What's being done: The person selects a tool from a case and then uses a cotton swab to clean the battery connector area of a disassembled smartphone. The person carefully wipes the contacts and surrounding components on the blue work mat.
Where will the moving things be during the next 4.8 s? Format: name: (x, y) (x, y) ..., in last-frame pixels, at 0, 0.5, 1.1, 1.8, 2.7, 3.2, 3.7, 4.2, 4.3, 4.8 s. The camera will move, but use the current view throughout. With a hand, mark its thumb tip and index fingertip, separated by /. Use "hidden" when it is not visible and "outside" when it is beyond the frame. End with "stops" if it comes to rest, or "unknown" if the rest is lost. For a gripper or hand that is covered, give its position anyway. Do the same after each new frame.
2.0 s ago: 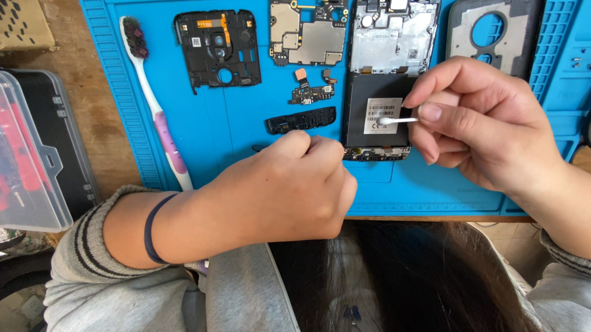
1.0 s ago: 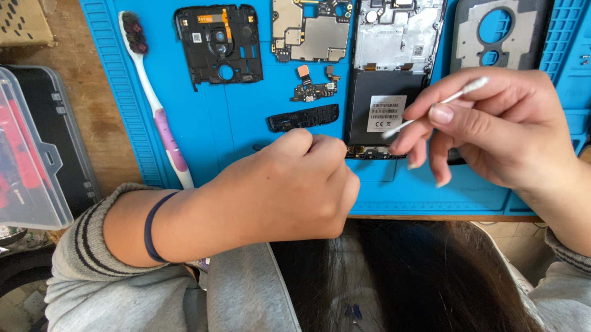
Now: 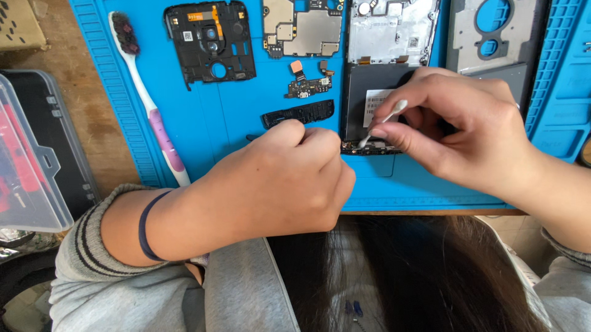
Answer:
white double-ended cotton swab: (382, 123) (381, 126) (383, 125) (389, 130) (397, 121) (395, 123) (384, 124) (381, 129) (387, 120) (389, 116)
right hand: (375, 127)/(385, 120) (374, 132)/(384, 120) (374, 122)/(385, 120) (380, 127)/(388, 122) (391, 121)/(389, 115) (390, 121)/(387, 117) (376, 126)/(381, 116) (378, 131)/(372, 127) (378, 118)/(383, 112) (386, 115)/(382, 114)

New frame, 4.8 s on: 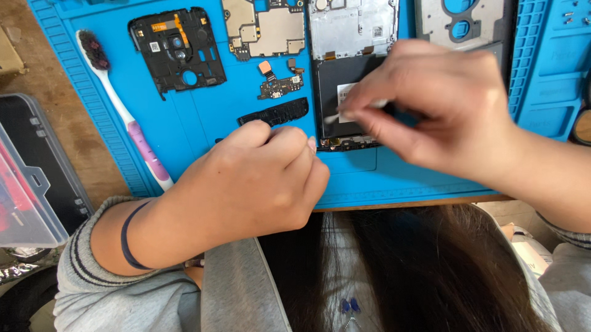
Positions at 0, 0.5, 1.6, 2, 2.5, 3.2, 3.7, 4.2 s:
white double-ended cotton swab: (356, 111) (353, 120) (376, 92) (378, 105) (386, 99) (391, 105) (387, 111) (381, 113)
left hand: (313, 150)/(283, 190) (311, 152)/(283, 190) (308, 156)/(282, 192) (303, 156)/(282, 193) (311, 155)/(283, 190) (312, 153)/(282, 191) (307, 154)/(282, 190) (305, 155)/(282, 193)
right hand: (351, 110)/(349, 108) (350, 123)/(345, 118) (367, 88)/(373, 98) (370, 97)/(373, 106) (379, 86)/(383, 93) (385, 90)/(381, 99) (385, 95)/(377, 104) (376, 96)/(368, 110)

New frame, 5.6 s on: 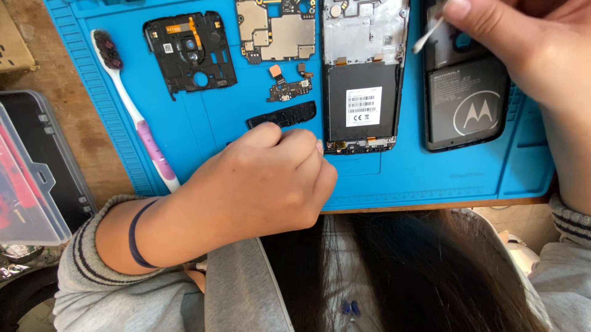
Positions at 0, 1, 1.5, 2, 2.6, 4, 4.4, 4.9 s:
white double-ended cotton swab: (443, 18) (415, 33) (410, 31) (407, 32) (408, 34) (435, 10) (427, 22) (418, 32)
right hand: (444, 6)/(466, 0) (412, 26)/(433, 27) (404, 32)/(423, 36) (404, 30)/(422, 33) (409, 26)/(421, 23) outside/(458, 8) (424, 13)/(435, 19) (413, 25)/(405, 46)

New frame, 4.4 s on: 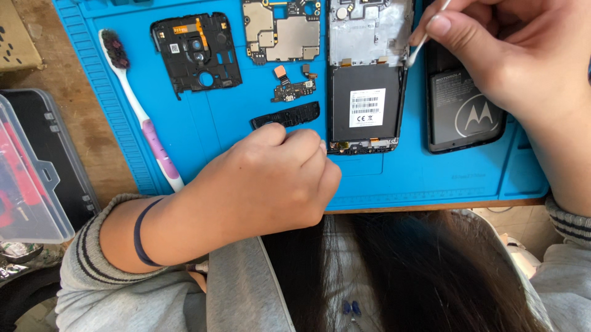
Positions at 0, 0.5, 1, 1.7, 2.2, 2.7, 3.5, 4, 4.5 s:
white double-ended cotton swab: (431, 26) (422, 36) (414, 36) (403, 55) (411, 33) (410, 35) (414, 32) (407, 41) (441, 13)
right hand: (428, 17)/(439, 23) (418, 29)/(409, 49) (413, 31)/(399, 54) (403, 49)/(388, 15) (408, 28)/(408, 55) (412, 26)/(407, 32) (423, 9)/(416, 30) (407, 26)/(402, 14) outside/(439, 10)

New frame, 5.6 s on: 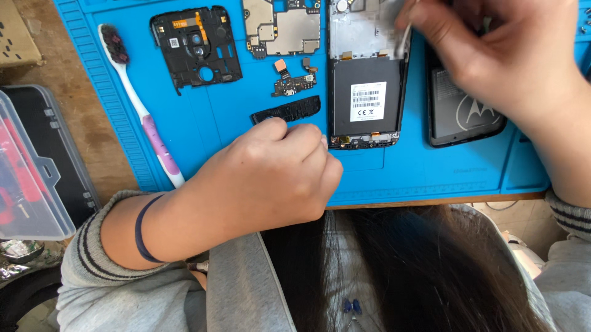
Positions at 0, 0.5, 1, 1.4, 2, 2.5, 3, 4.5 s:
white double-ended cotton swab: hidden (412, 18) outside outside outside outside outside outside
left hand: (312, 150)/(294, 189) (314, 151)/(295, 187) (310, 147)/(301, 181) (312, 142)/(304, 169) stops

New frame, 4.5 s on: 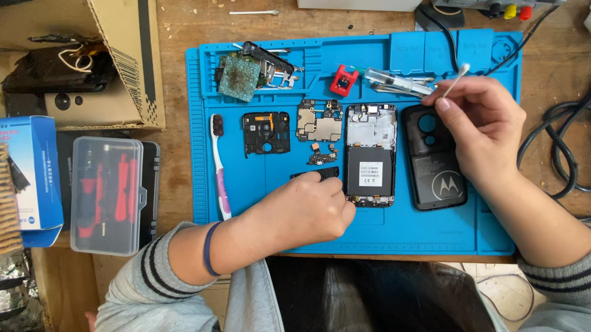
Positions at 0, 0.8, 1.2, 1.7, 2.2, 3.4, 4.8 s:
white double-ended cotton swab: (450, 89) (444, 136) (449, 139) (448, 141) (417, 176) (365, 195) (366, 191)
left hand: (331, 198)/(326, 216) (332, 198)/(324, 217) (334, 199)/(325, 217) (334, 199)/(325, 218) (335, 199)/(322, 222) (347, 204)/(324, 217) (345, 195)/(325, 211)
right hand: (441, 99)/(447, 85) (422, 146)/(443, 138) (430, 142)/(441, 140) (422, 147)/(439, 141) (402, 181)/(409, 175) (372, 198)/(365, 190) (369, 195)/(377, 200)

